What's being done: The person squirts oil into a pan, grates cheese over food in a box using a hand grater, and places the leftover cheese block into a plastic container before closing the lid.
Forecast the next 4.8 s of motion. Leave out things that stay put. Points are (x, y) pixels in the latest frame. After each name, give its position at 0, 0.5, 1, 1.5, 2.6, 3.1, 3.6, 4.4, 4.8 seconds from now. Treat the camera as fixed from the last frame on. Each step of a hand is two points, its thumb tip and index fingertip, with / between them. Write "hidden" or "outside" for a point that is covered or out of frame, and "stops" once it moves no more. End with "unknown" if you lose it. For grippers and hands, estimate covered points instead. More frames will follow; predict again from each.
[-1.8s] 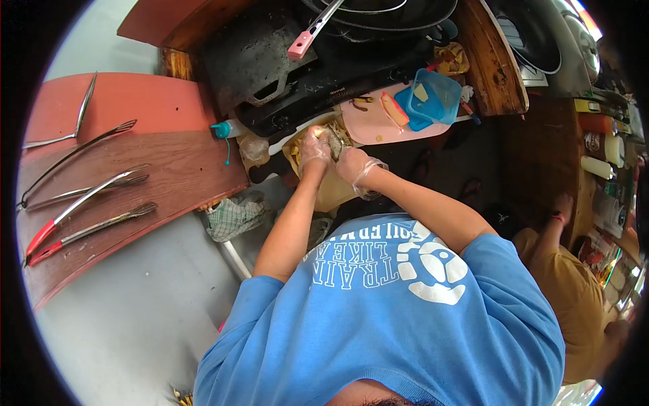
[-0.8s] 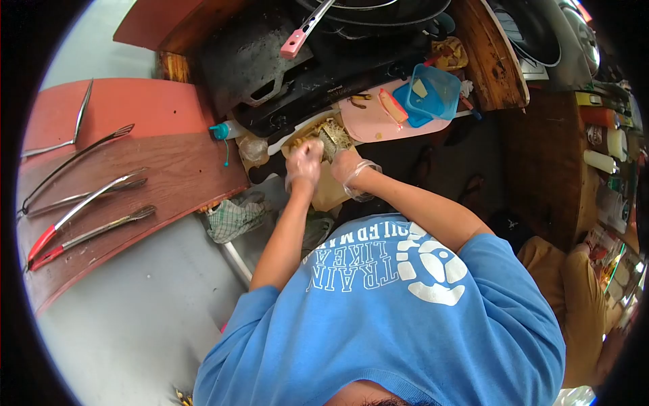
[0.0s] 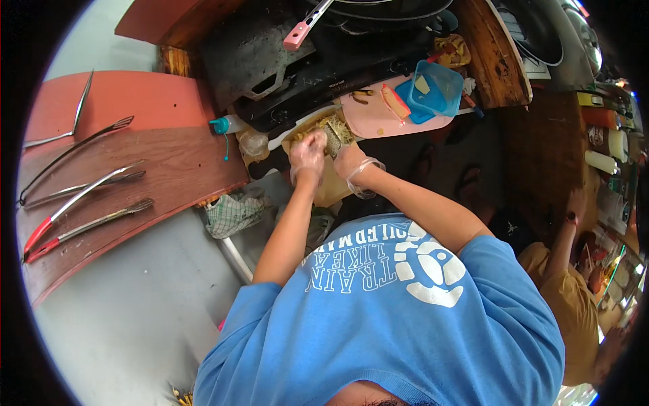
small cheese piece: (422, 85) (422, 85) (422, 85) (422, 85) (422, 85) (422, 85) (422, 85) (402, 81) (387, 79)
left hand: (322, 135)/(320, 133) (328, 130)/(324, 124) (323, 122)/(320, 119) (330, 141)/(325, 136) (314, 119)/(309, 123) (327, 156)/(333, 137) (321, 152)/(326, 132) (431, 87)/(428, 85) (394, 86)/(382, 65)
right hand: (339, 165)/(342, 164) (336, 165)/(342, 163) (343, 164)/(345, 162) (338, 155)/(341, 161) (345, 170)/(346, 169) (356, 164)/(358, 157) (355, 153)/(358, 149) (375, 155)/(370, 146) (371, 163)/(370, 160)

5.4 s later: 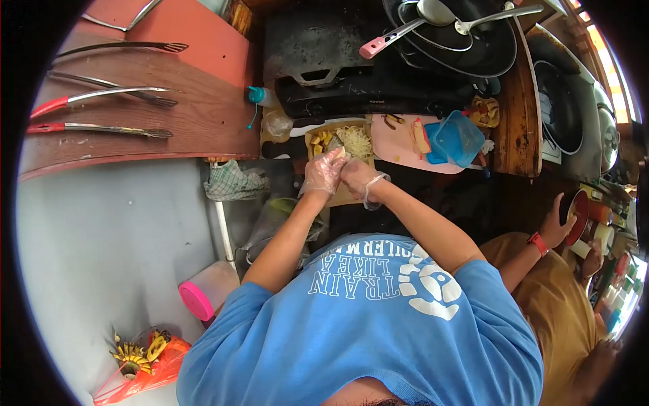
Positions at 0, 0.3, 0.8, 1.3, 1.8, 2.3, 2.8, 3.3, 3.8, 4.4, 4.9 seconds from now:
metal hand grater: (336, 146) (339, 142) (340, 148) (337, 149) (331, 148) (332, 150) (328, 144) (329, 150) (325, 147) stops
small cheese piece: (342, 152) (341, 151) (334, 138) (328, 148) hidden hidden hidden hidden hidden hidden hidden
left hand: (344, 158)/(340, 149) (343, 157)/(341, 148) (338, 136)/(335, 132) (328, 145)/(325, 143) (329, 141)/(325, 137) (325, 132)/(321, 134) (330, 147)/(329, 153) (323, 137)/(320, 141) (325, 148)/(322, 150) (319, 136)/(312, 133) (315, 132)/(313, 137)
right hand: (338, 178)/(341, 180) (342, 181)/(340, 178) (347, 180)/(345, 178) (346, 182)/(342, 179) (332, 182)/(330, 180) (343, 187)/(337, 181) (325, 178)/(330, 178) (333, 183)/(333, 179) (320, 179)/(325, 180) (322, 176)/(329, 177) (325, 178)/(329, 176)

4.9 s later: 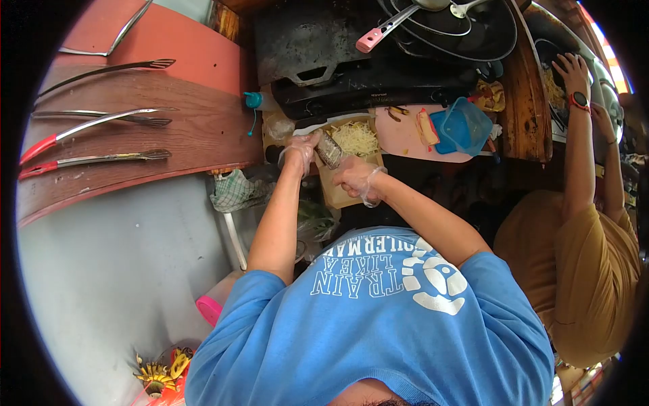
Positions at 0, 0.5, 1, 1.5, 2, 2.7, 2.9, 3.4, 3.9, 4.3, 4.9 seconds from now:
metal hand grater: (329, 151) (336, 153) (344, 154) (346, 153) (339, 150) (396, 156) (403, 165) (412, 149) (401, 125) hidden hidden
large cheese block: (426, 128) (426, 128) (426, 128) (426, 128) (426, 128) (426, 128) (418, 126) (396, 120) (369, 114) (392, 103) (408, 109)
red and yellow cheese wrapper: (430, 129) (430, 129) (430, 129) (430, 129) (430, 129) (430, 129) (430, 129) (429, 136) (369, 112) (395, 102) (412, 107)
left hand: (319, 131)/(318, 137) (316, 144)/(317, 131) (329, 164)/(337, 140) (328, 165)/(334, 145) (326, 162)/(326, 137) (368, 126)/(375, 106) (424, 127)/(432, 120) (422, 126)/(428, 124) (375, 112)/(360, 114) (406, 115)/(382, 98) (389, 107)/(387, 100)
right hand: (335, 179)/(340, 176) (360, 174)/(362, 169) (362, 162)/(362, 159) (368, 158)/(371, 156) (347, 157)/(349, 167) (409, 175)/(413, 185) (411, 178)/(420, 187) (418, 161)/(424, 163) (412, 141)/(417, 123) (412, 82)/(394, 77) (416, 84)/(413, 75)

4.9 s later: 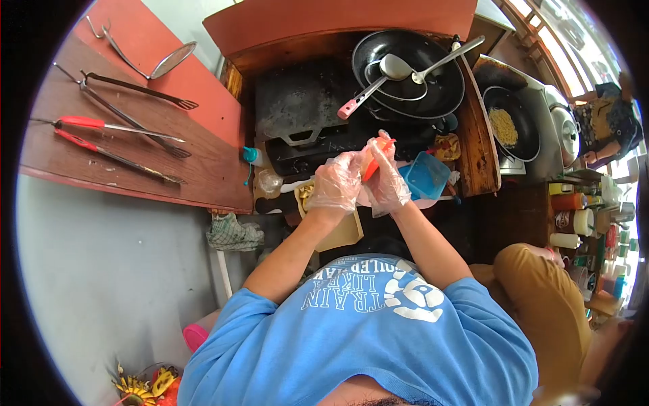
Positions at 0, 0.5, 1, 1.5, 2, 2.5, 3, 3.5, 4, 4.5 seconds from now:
large cheese block: (373, 159) (367, 166) (362, 169) (363, 179) hidden hidden hidden hidden (348, 177) (356, 177)
red and yellow cheese wrapper: (376, 157) (372, 165) (365, 167) (365, 177) (350, 188) (333, 196) (344, 188) (352, 178) (352, 188) (350, 190)
left hand: (359, 157)/(358, 152) (355, 162)/(355, 152) (350, 188)/(348, 180) (318, 187)/(313, 180) (339, 175)/(337, 171) (335, 192)/(329, 187) (341, 197)/(336, 189) (344, 174)/(341, 169) (332, 159)/(334, 160) (333, 156)/(332, 160)
right hand: (377, 139)/(377, 134) (381, 148)/(371, 145) (362, 165)/(357, 160) (363, 175)/(364, 165) (344, 185)/(336, 174) (337, 178)/(328, 185) (341, 179)/(332, 188) (347, 168)/(361, 173) (356, 160)/(355, 175) (372, 157)/(361, 171)

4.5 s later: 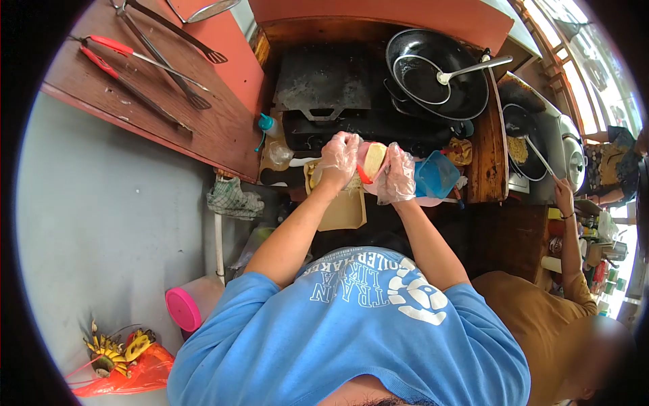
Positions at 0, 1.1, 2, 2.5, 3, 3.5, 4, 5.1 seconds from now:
large cheese block: (374, 159) (375, 170) (376, 162) (349, 167) (330, 161) (349, 162) (345, 162) (316, 156)
red and yellow cheese wrapper: (366, 172) (376, 179) (378, 173) (352, 177) (353, 167) (361, 171) (353, 177) (379, 167)
left hand: (356, 134)/(353, 139) (366, 156)/(363, 154) (368, 156)/(361, 157) (343, 152)/(350, 151) (323, 153)/(328, 150) (342, 152)/(341, 147) (352, 167)/(347, 146) (302, 146)/(315, 145)
right hand: (394, 142)/(382, 154) (389, 152)/(381, 159) (402, 144)/(394, 150) (363, 149)/(355, 158) (375, 161)/(368, 169) (363, 167)/(360, 165) (348, 163)/(342, 164) (402, 152)/(383, 141)

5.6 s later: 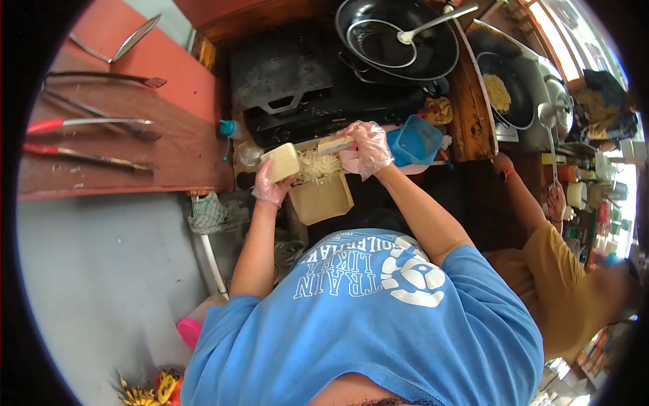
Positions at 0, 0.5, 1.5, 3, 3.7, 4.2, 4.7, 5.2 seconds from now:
metal hand grater: hidden (362, 142) (362, 142) (316, 164) (300, 163) (303, 172) (296, 167) (295, 169)
large cheese block: (281, 162) (290, 168) (342, 156) (309, 182) (289, 178) (296, 180) (293, 176) (286, 174)
red and yellow cheese wrapper: (338, 144) (412, 134) stops
left hand: (268, 155)/(278, 150) (279, 160)/(288, 155) (349, 159)/(325, 128) (317, 195)/(297, 162) (302, 198)/(280, 167) (307, 200)/(289, 167) (310, 188)/(288, 161) (296, 182)/(278, 159)
right hand: (356, 124)/(352, 130) (422, 130)/(430, 131) (345, 155)/(344, 160) (340, 181)/(342, 174) (323, 179)/(321, 157) (320, 190)/(320, 182) (315, 187)/(315, 180) (329, 201)/(321, 184)

